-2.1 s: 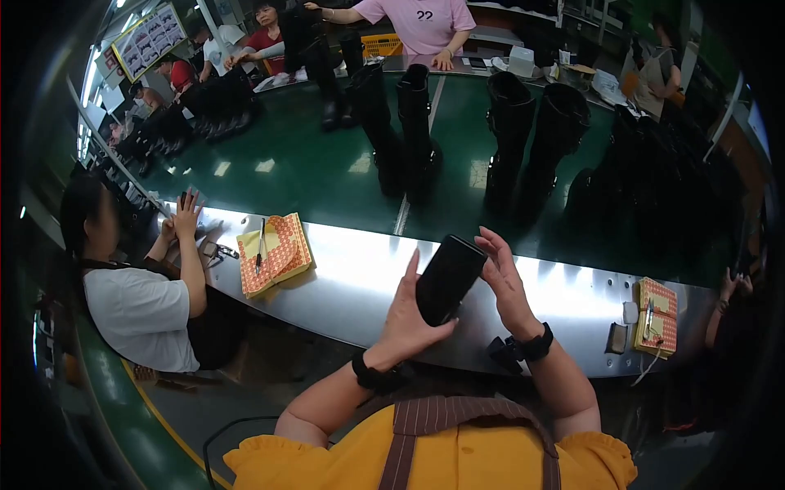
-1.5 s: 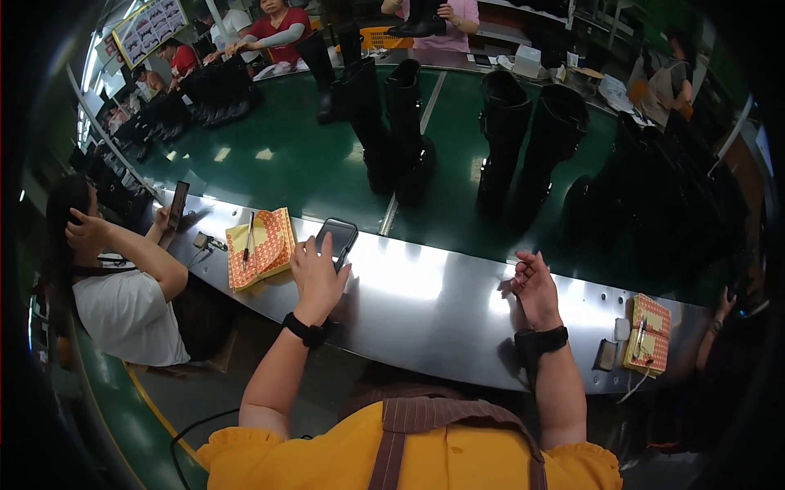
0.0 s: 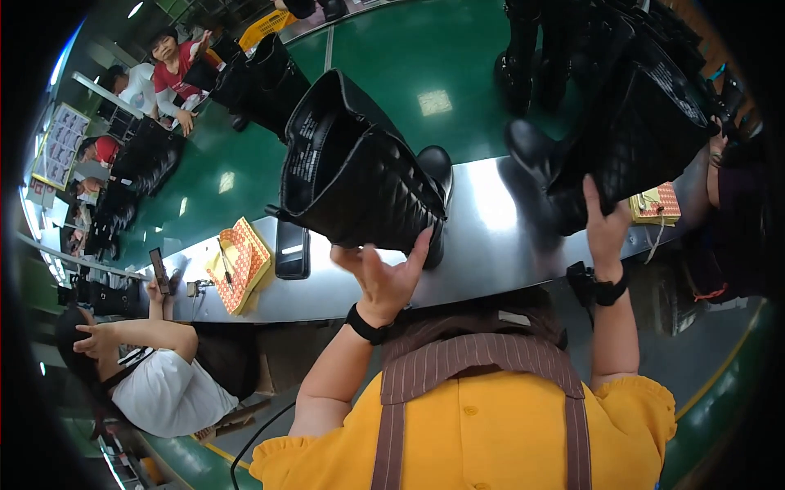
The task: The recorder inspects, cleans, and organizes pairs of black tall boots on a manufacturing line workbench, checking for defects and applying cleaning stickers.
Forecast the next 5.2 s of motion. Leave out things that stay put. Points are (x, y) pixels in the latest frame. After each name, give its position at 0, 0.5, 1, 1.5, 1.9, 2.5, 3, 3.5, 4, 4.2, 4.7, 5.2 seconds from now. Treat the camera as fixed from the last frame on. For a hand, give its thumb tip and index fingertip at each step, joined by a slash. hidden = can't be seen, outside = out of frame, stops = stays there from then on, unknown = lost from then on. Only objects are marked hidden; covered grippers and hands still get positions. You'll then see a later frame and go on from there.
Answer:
tall black quilted boot: (368, 184) (364, 165) (353, 245) (361, 248) (364, 185) (361, 186) (364, 184) (359, 139) (385, 170) (386, 172) (355, 193) (366, 189)
left hand: (421, 230)/(371, 230) (419, 251)/(393, 210) (343, 392)/(365, 349) (351, 382)/(371, 342) (384, 212)/(226, 223) (432, 252)/(421, 238) (432, 248)/(425, 236) (386, 197)/(370, 123) (437, 250)/(375, 190) (437, 248)/(419, 214) (424, 253)/(405, 235) (387, 265)/(363, 226)
right hand: (587, 181)/(591, 182) (537, 235)/(528, 207) (407, 149)/(431, 192) (414, 143)/(451, 185) (440, 174)/(436, 180) (437, 236)/(449, 248) (416, 188)/(436, 226) (408, 190)/(423, 213) (421, 177)/(434, 205) (419, 168)/(434, 209) (569, 260)/(589, 268) (601, 225)/(625, 203)

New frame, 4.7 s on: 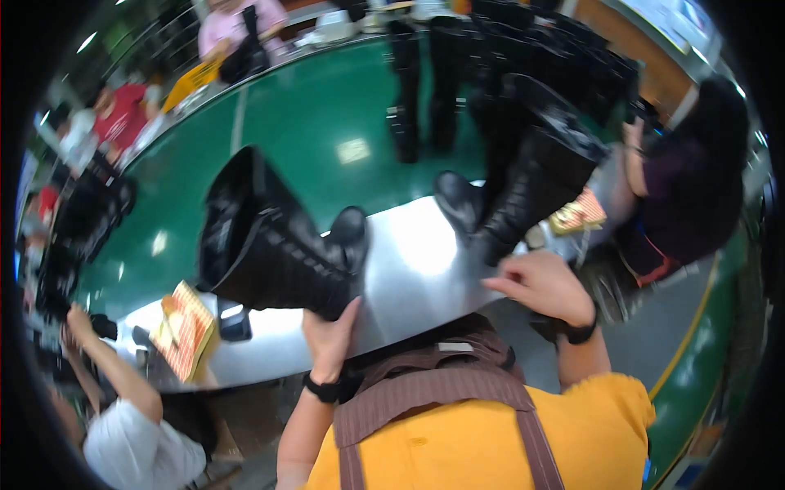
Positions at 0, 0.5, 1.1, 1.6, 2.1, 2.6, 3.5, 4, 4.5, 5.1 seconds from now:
tall black quilted boot: (285, 251) (294, 247) (278, 248) (278, 248) (278, 248) (278, 248) (278, 248) (275, 251) (290, 264) (299, 272)
tall black quilted boot: (521, 178) (521, 178) (518, 195) (530, 194) (535, 188) (517, 203) (516, 190) (473, 208) (475, 227) (484, 226)
left hand: (357, 301)/(336, 287) (323, 317)/(296, 283) (416, 278)/(409, 236) (469, 145)/(499, 105) (480, 203)/(502, 168) (472, 278)/(456, 270) (506, 230)/(522, 242) (345, 319)/(318, 286) (354, 267)/(359, 249) (353, 280)/(372, 258)
right hand: (495, 282)/(517, 285) (524, 244)/(544, 218) (483, 275)/(486, 235) (491, 282)/(486, 240) (490, 279)/(488, 233) (491, 277)/(491, 249) (477, 276)/(478, 242) (451, 291)/(448, 249) (465, 253)/(437, 247) (472, 263)/(437, 256)

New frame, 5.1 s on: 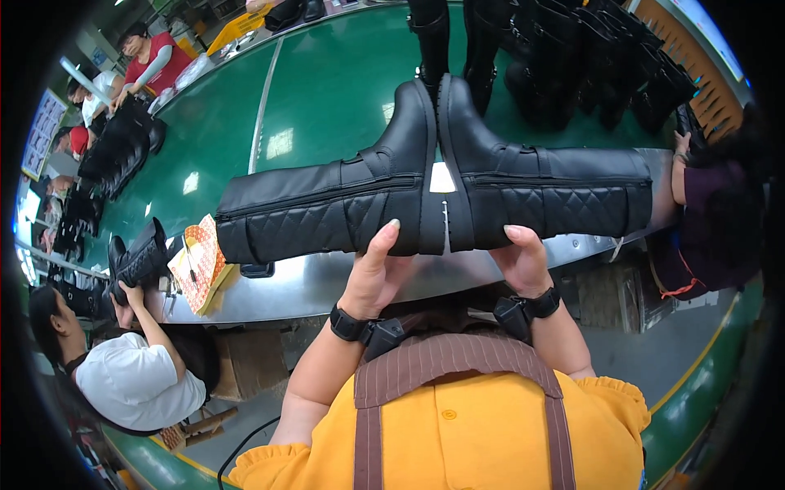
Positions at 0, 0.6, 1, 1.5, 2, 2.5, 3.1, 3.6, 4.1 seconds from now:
tall black quilted boot: (337, 206) (354, 219) (347, 197) (315, 176) (326, 169) stops
tall black quilted boot: (540, 187) (522, 193) (525, 181) (549, 179) (547, 178) (519, 173) (504, 196) stops
small metal thread snips: hidden hidden hidden hidden hidden (599, 189) (560, 201) (506, 218) (506, 216)
left hand: (391, 225)/(414, 206) (379, 207)/(412, 206) (379, 209)/(396, 210) (384, 234)/(360, 216) (437, 191)/(473, 193) (435, 199)/(465, 198) (461, 210)/(441, 201) stops
right hand: (514, 230)/(481, 217) (491, 201)/(469, 203) (495, 196)/(475, 198) (507, 196)/(489, 197) (495, 246)/(500, 198) (600, 197)/(608, 193) (595, 210)/(588, 211) (508, 225)/(522, 236) (507, 222)/(522, 233)

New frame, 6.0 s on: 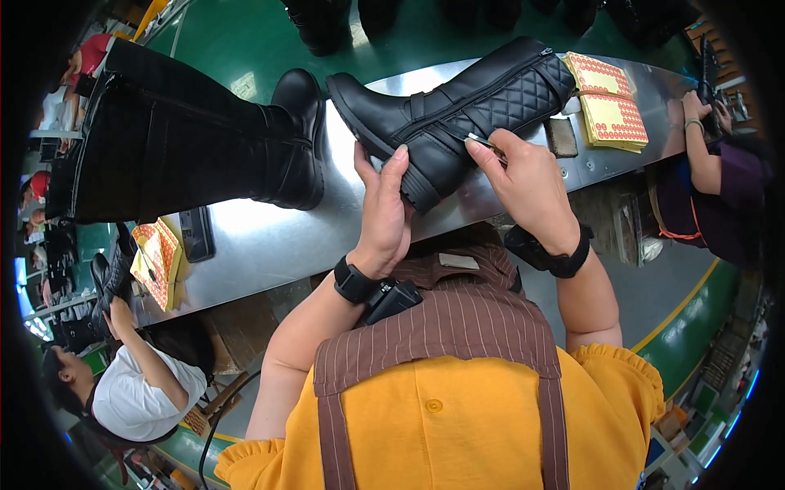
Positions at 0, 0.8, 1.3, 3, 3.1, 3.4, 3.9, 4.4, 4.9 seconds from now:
tall black quilted boot: (456, 116) (457, 115) (459, 117) (460, 115) (461, 114) (460, 77) (466, 37) (468, 61) (548, 87)
small metal thread snips: (476, 138) (457, 133) (513, 118) (525, 116) (528, 115) (631, 82) (602, 82) stops
left hand: (397, 148)/(372, 135) (398, 150)/(371, 137) (395, 151)/(367, 137) (396, 153)/(368, 135) (396, 152)/(368, 135) (347, 127)/(391, 120) (358, 112)/(412, 101) (361, 123)/(416, 111) (299, 220)/(247, 228)
right hand: (474, 142)/(499, 162) (460, 133)/(485, 153) (515, 123)/(536, 141) (525, 116)/(545, 127) (528, 115)/(547, 125) (625, 84)/(634, 92) (606, 100)/(610, 84) (600, 91)/(611, 73) (523, 114)/(523, 101)

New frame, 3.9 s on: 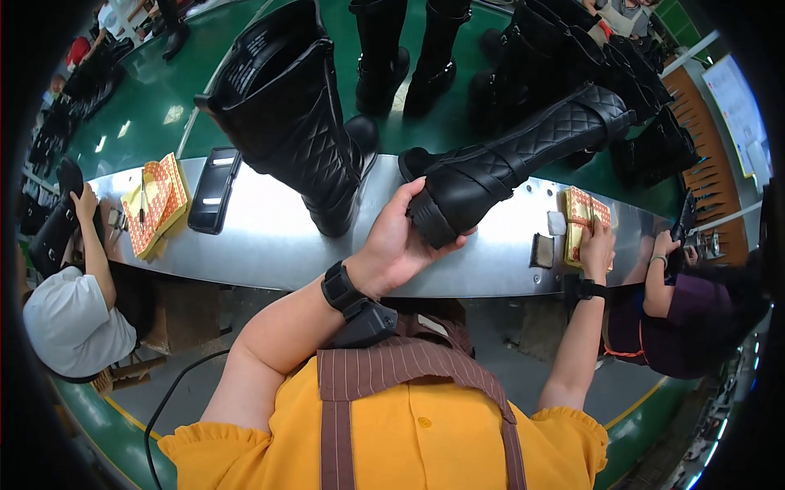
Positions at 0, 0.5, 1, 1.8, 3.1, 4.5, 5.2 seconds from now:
tall black quilted boot: (300, 129) (300, 129) (300, 129) (312, 135) (300, 169) (369, 108) (388, 91)
tall black quilted boot: (515, 159) (508, 175) (552, 211) (544, 193) (539, 221) (479, 128) (483, 108)
left hand: (420, 179)/(455, 188) (417, 189)/(455, 196) (338, 240)/(295, 224) (321, 173)/(330, 163) (377, 219)/(393, 196) (316, 182)/(366, 174) (325, 186)/(363, 176)
right hand: (588, 230)/(596, 217) (587, 222)/(600, 209) (529, 225)/(530, 216) (481, 241)/(494, 219) (462, 240)/(455, 209) (510, 217)/(477, 195) (504, 218)/(474, 197)

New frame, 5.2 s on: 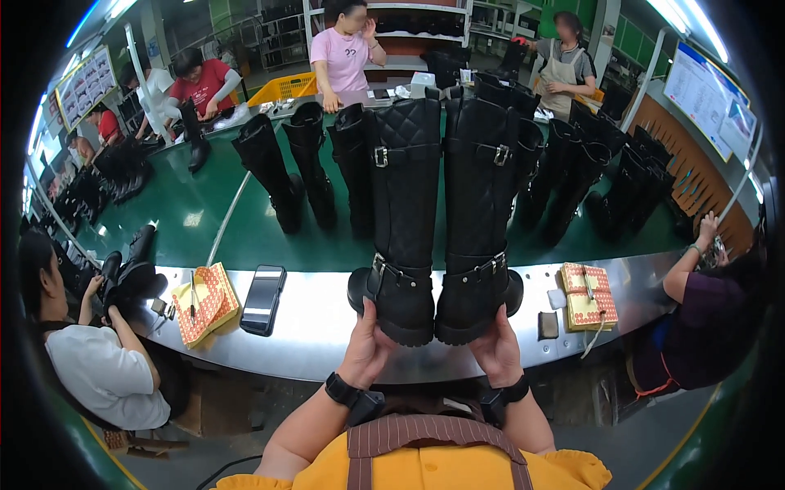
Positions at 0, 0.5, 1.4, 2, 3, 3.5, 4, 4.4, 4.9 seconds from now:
tall black quilted boot: (402, 220) (403, 225) (459, 346) (394, 6) (374, 99) (357, 87) stops
tall black quilted boot: (476, 220) (481, 221) (516, 388) (445, 3) (395, 109) (386, 90) stops
tall black buckled boot: (355, 165) (355, 165) (355, 165) (355, 165) (355, 165) (355, 165) (355, 165) (355, 165) (313, 149)
tall black buckled boot: (402, 162) (402, 162) (402, 162) (402, 162) (402, 162) (402, 162) (402, 162) (402, 162) (347, 161)
left hand: (362, 298)/(390, 289) (367, 300)/(393, 289) (410, 335)/(434, 338) (320, 272)/(341, 270) (313, 286)/(328, 283) (320, 291)/(331, 287) (320, 287)/(332, 284) (359, 237)/(338, 205) (352, 186)/(341, 187)
right hand: (504, 304)/(479, 293) (506, 307)/(481, 296) (531, 306)/(500, 254) outside (389, 86)/(393, 73) (487, 66)/(495, 59) (443, 60)/(449, 56) (374, 137)/(394, 118) (337, 70)/(357, 71)

